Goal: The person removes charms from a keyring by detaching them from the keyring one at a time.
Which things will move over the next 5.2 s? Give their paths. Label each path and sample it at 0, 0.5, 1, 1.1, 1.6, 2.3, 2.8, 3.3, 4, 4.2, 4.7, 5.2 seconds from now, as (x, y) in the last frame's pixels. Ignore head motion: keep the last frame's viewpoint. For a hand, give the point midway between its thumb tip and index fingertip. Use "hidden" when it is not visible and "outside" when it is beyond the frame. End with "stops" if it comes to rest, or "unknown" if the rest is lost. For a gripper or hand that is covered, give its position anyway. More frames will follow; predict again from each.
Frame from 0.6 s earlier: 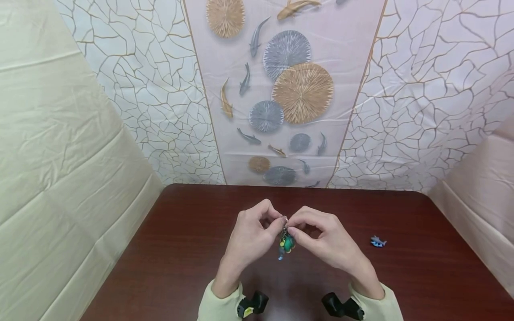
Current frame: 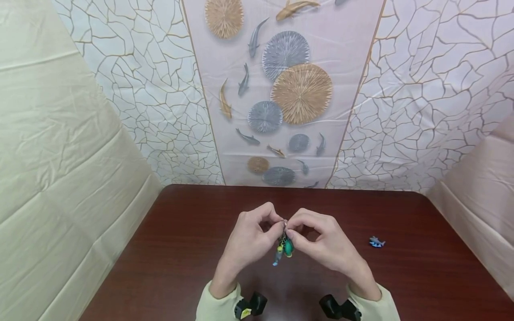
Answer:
gray-blue and yellow animal charm: (279, 255) (279, 254) (286, 250) (286, 252) (282, 247) (289, 250) (284, 250) (287, 248) (287, 248) (291, 250) (286, 244) (290, 248)

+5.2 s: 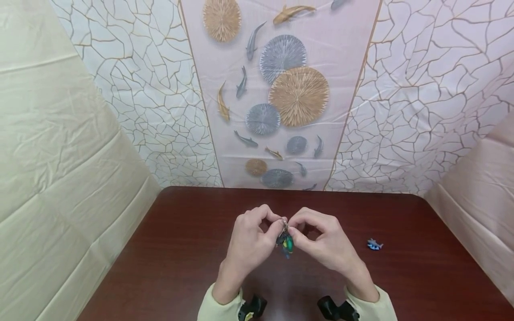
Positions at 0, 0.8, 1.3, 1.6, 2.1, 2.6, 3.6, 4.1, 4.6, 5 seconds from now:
green animal charm: (289, 243) (289, 243) (292, 241) (299, 240) (311, 241) (335, 235) (343, 248) stops
right hand: (293, 231) (294, 232) (298, 230) (305, 230) (319, 231) (341, 225) (349, 238) (350, 234) (349, 230) (347, 227)

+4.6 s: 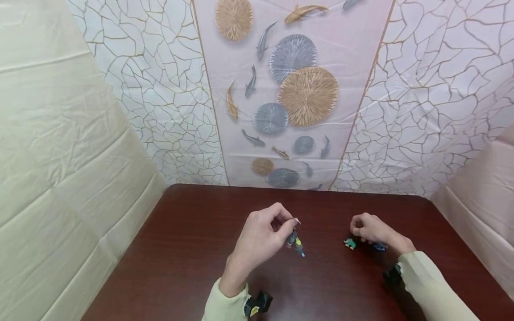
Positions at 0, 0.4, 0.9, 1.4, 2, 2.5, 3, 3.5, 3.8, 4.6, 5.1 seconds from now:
right hand: (356, 231) (354, 227) (348, 224) (338, 224) (324, 225) (317, 227) (306, 234) (297, 235) (295, 234) (294, 234) (298, 235)

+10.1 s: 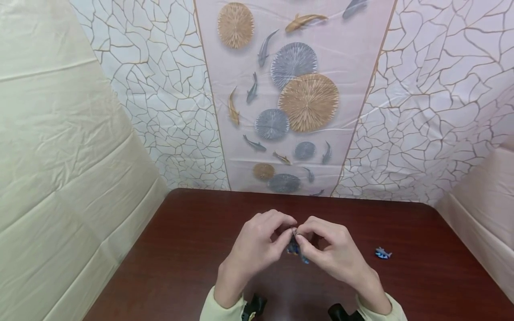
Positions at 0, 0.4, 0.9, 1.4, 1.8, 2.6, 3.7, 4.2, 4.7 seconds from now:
gray-blue and yellow animal charm: (304, 258) (305, 258) (304, 260) (305, 261) (305, 260) (307, 262) (305, 260) (306, 255) (330, 253)
left hand: (297, 227) (293, 229) (295, 230) (292, 234) (290, 236) (293, 236) (293, 235) (286, 229) (291, 232)
right hand: (303, 238) (303, 239) (302, 240) (303, 241) (302, 241) (303, 242) (300, 242) (303, 240) (328, 239)

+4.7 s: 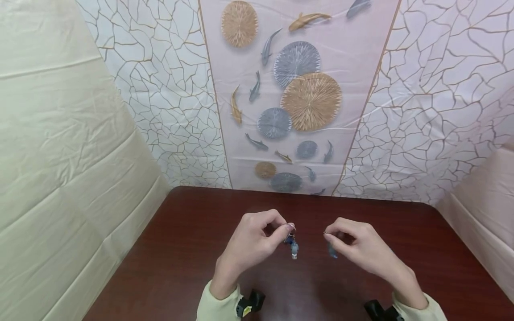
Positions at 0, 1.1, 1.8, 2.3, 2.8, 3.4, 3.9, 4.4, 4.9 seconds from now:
gray-blue and yellow animal charm: (333, 251) (368, 266) (375, 277) (371, 273) stops
right hand: (330, 238) (366, 251) (373, 264) (376, 256) (381, 248) (369, 239) (358, 237) (340, 238) (324, 237)

